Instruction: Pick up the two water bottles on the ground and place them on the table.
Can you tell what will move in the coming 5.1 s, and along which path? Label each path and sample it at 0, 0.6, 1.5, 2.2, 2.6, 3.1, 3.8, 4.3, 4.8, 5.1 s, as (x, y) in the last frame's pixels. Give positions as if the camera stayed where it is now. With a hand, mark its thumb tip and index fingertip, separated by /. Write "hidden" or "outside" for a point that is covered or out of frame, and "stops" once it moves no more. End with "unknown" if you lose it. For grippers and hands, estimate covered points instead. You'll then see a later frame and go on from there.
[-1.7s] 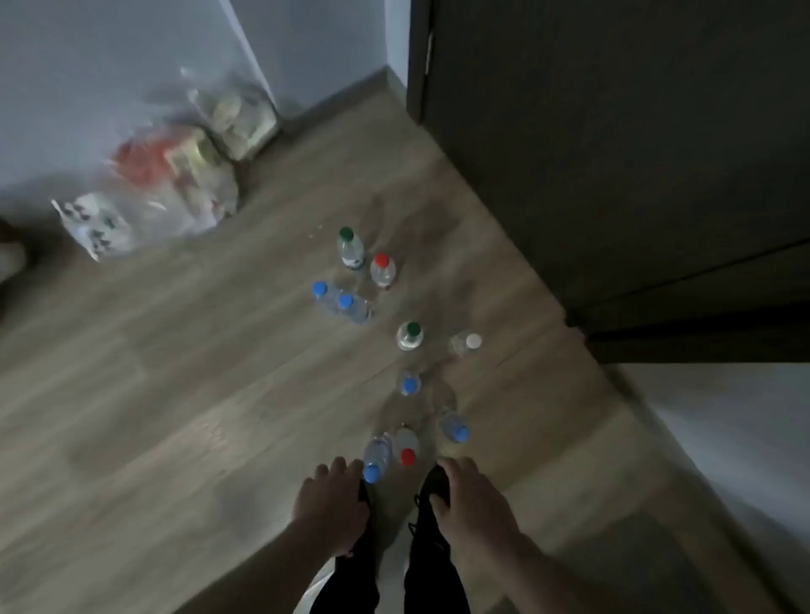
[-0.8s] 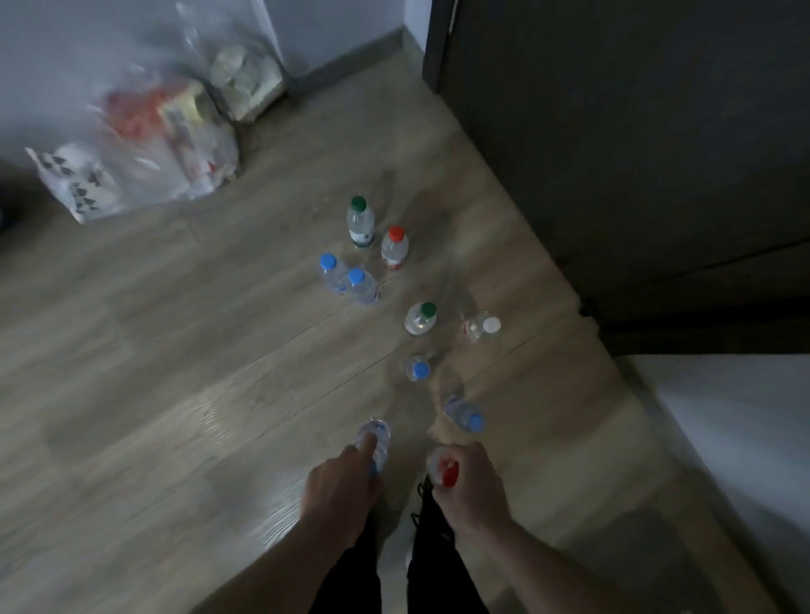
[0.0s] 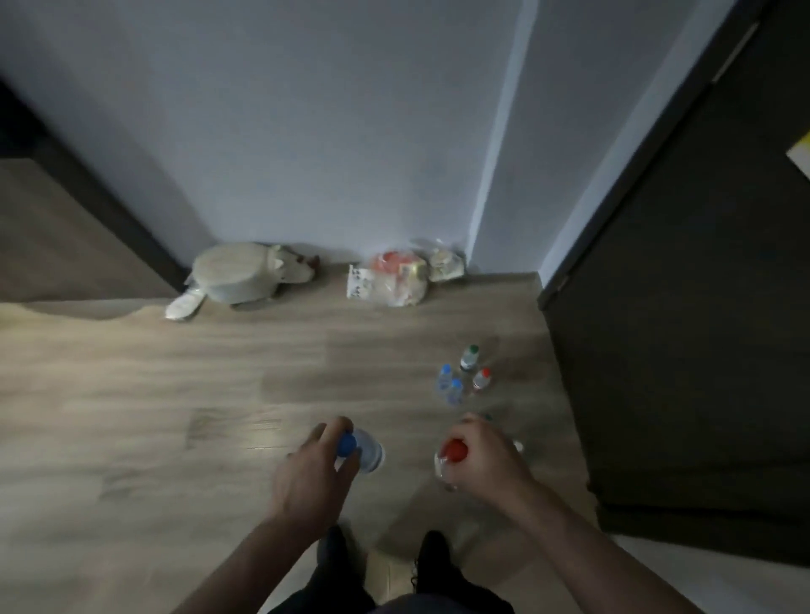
blue-capped water bottle with blue label: (363, 451) outside outside outside outside outside outside outside outside outside
red-capped water bottle with red label: (448, 463) (113, 478) outside outside outside outside outside outside outside outside
left hand: (362, 448)/(352, 434) outside outside outside outside outside outside outside outside outside
right hand: (445, 464)/(447, 466) (23, 497)/(21, 485) outside outside outside outside outside outside outside outside

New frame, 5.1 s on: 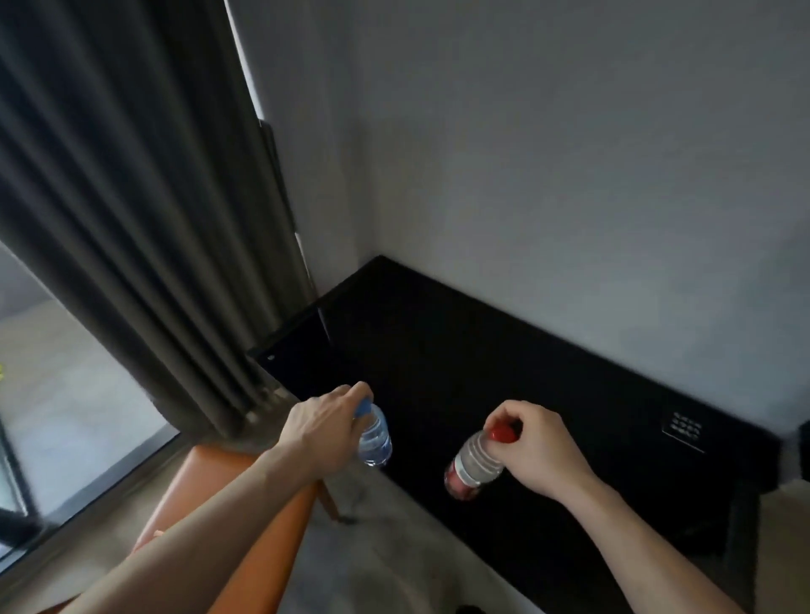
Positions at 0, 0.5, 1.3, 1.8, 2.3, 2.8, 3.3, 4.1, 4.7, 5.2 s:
blue-capped water bottle with blue label: (372, 434) (353, 357) (347, 265) (351, 254) (352, 252) (349, 236) hidden hidden hidden hidden
red-capped water bottle with red label: (476, 463) (472, 414) (434, 347) (417, 334) (411, 339) (402, 323) (402, 323) hidden hidden hidden
left hand: (373, 406)/(369, 397) (344, 340)/(352, 328) (348, 265)/(359, 255) (350, 259)/(362, 247) (349, 261)/(368, 241) (379, 286)/(393, 270) (576, 531)/(625, 509) unknown
right hand: (485, 442)/(485, 435) (454, 365)/(450, 355) (401, 273)/(400, 265) (386, 260)/(388, 254) (379, 263)/(388, 258) (429, 312)/(448, 302) outside unknown

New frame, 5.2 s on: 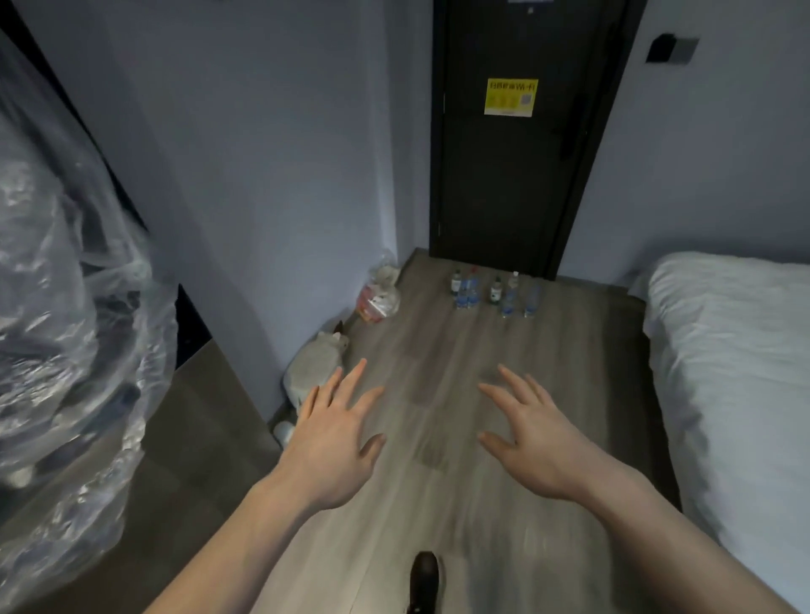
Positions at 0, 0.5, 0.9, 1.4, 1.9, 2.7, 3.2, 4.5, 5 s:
green-capped water bottle with green label: (496, 291) (496, 291) (496, 291) (496, 291) (496, 291) (496, 291) (496, 291) (503, 248) (509, 179)
white-capped clear water bottle: (513, 284) (513, 284) (513, 284) (513, 284) (513, 284) (513, 284) (513, 284) (521, 241) (533, 163)
left hand: (386, 427)/(385, 376) (480, 276)/(484, 245) (533, 234)/(531, 213) (531, 199)/(526, 182) (535, 184)/(535, 172) (540, 193)/(532, 194) (516, 220)/(510, 220) (507, 231)/(501, 231) (513, 156)/(510, 156)
right hand: (478, 430)/(479, 377) (549, 288)/(555, 263) (588, 242)/(590, 225) (577, 200)/(572, 187) (577, 178)/(575, 170) (565, 183)/(559, 182) (535, 215)/(531, 216) (521, 226)/(520, 227) (536, 148)/(534, 148)

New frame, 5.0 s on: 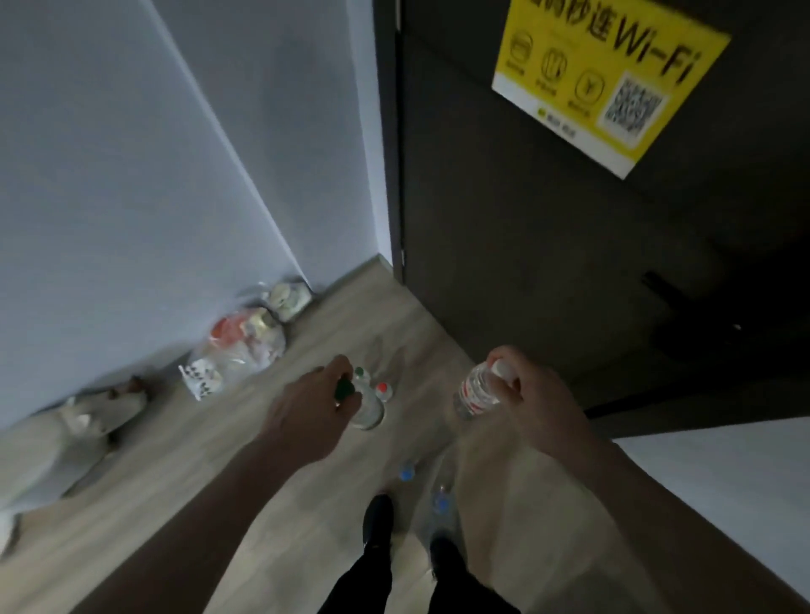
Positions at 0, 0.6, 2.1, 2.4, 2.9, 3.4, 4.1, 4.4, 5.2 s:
green-capped water bottle with green label: (362, 405) (193, 604) hidden hidden hidden hidden hidden hidden hidden
white-capped clear water bottle: (480, 389) (387, 509) hidden hidden hidden hidden hidden hidden hidden
left hand: (361, 388)/(350, 379) outside unknown
right hand: (487, 379)/(487, 369) (346, 515)/(349, 508) unknown

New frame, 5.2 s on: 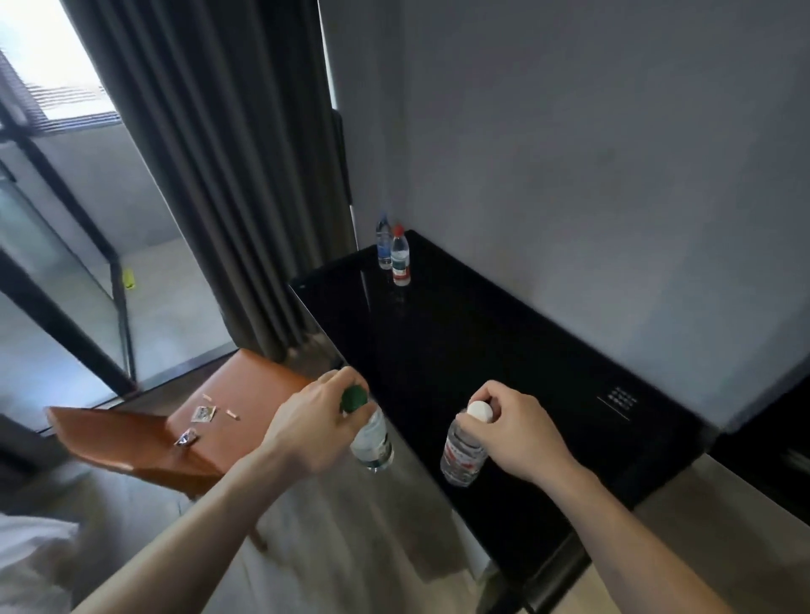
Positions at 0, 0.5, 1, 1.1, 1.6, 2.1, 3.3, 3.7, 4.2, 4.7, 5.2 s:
green-capped water bottle with green label: (368, 434) (350, 362) (363, 332) (371, 326) (390, 303) (400, 295) (406, 291) (406, 282) (406, 282) hidden hidden
white-capped clear water bottle: (466, 448) (424, 372) (414, 350) (420, 348) (434, 320) (425, 301) (421, 294) (422, 295) (422, 295) hidden hidden
left hand: (374, 403)/(367, 397) (345, 311)/(339, 308) (358, 283)/(359, 280) (366, 276)/(367, 274) (385, 255)/(388, 253) (393, 247)/(402, 246) (395, 248)/(409, 243) (384, 247)/(402, 240) (426, 350)/(461, 346) (513, 559)/(581, 585) outside
right hand: (460, 420)/(474, 420) (405, 329)/(414, 330) (399, 305)/(404, 304) (406, 301)/(411, 299) (420, 281)/(427, 277) (417, 264)/(420, 264) (409, 260)/(424, 257) (402, 271)/(428, 266) (407, 404)/(454, 407) outside unknown

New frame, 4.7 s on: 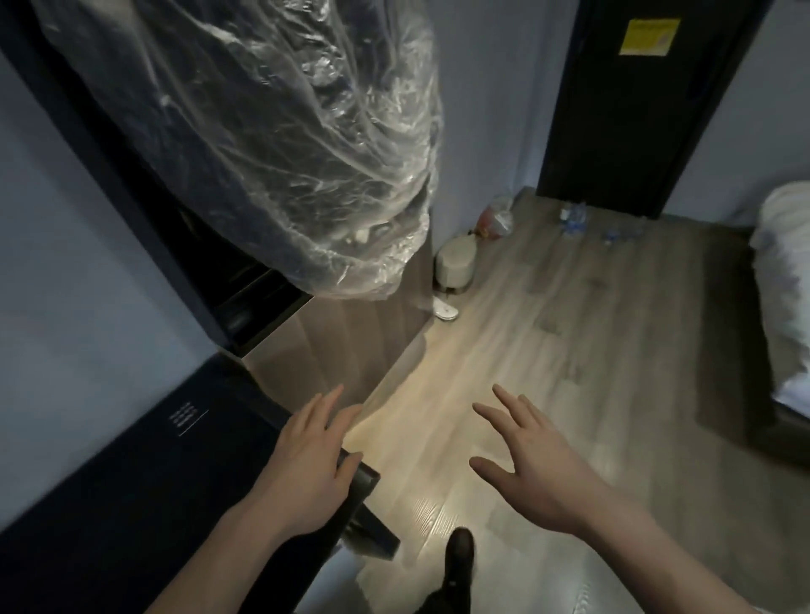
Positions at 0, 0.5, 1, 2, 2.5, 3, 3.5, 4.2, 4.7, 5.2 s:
left hand: (359, 446)/(363, 396) (506, 292)/(506, 263) (646, 226)/(645, 200) (681, 150)/(683, 129) (711, 126)/(709, 112) (698, 107)/(698, 93) (670, 99)/(670, 86) (662, 107)/(658, 98) (643, 118)/(635, 117) (620, 145)/(615, 145)
right hand: (469, 454)/(472, 397) (596, 296)/(601, 266) (722, 230)/(721, 208) (751, 147)/(752, 133) (766, 128)/(767, 117) (746, 100)/(743, 89) (721, 93)/(721, 85) (705, 100)/(702, 97) (687, 109)/(684, 107) (667, 138)/(665, 140)

